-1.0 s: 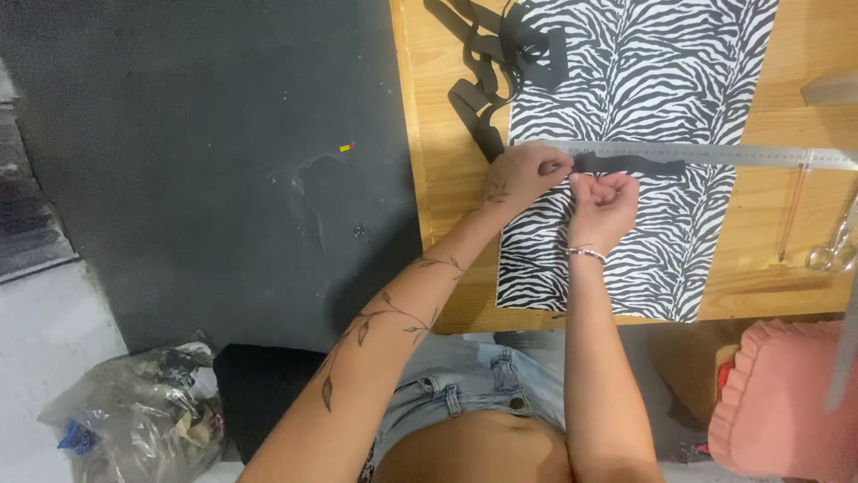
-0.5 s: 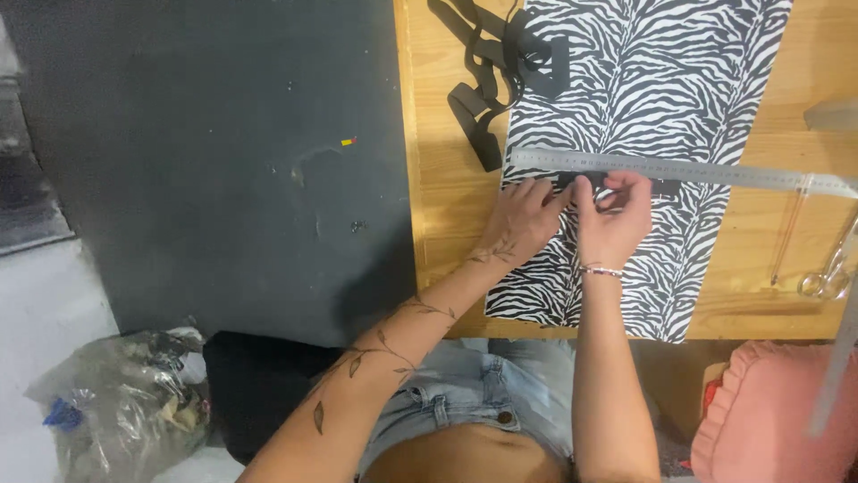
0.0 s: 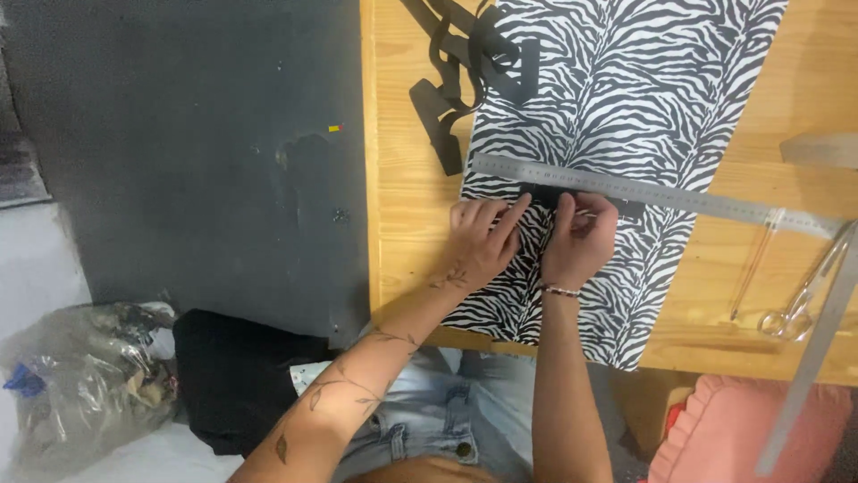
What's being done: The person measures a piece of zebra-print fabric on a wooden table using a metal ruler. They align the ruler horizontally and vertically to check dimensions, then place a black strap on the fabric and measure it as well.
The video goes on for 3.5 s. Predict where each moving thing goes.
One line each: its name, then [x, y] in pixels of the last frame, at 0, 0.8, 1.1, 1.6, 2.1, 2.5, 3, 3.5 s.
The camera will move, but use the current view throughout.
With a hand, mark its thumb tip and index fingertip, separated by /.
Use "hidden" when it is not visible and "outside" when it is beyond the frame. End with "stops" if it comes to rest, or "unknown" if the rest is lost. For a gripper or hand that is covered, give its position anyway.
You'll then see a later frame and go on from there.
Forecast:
short black strap: [582, 200] [582, 200] [581, 201] [582, 200] [577, 203] [575, 202] [563, 201] [563, 201]
left hand: [515, 222]/[533, 196] [527, 226]/[533, 193] [527, 227]/[538, 197] [527, 229]/[534, 201] [630, 256]/[647, 225] [623, 248]/[650, 215] [599, 262]/[616, 255] [557, 223]/[554, 172]
right hand: [572, 196]/[583, 200] [563, 204]/[568, 215] [563, 205]/[567, 216] [564, 206]/[567, 217] [644, 231]/[656, 214] [646, 226]/[651, 211] [646, 236]/[653, 242] [591, 218]/[608, 189]

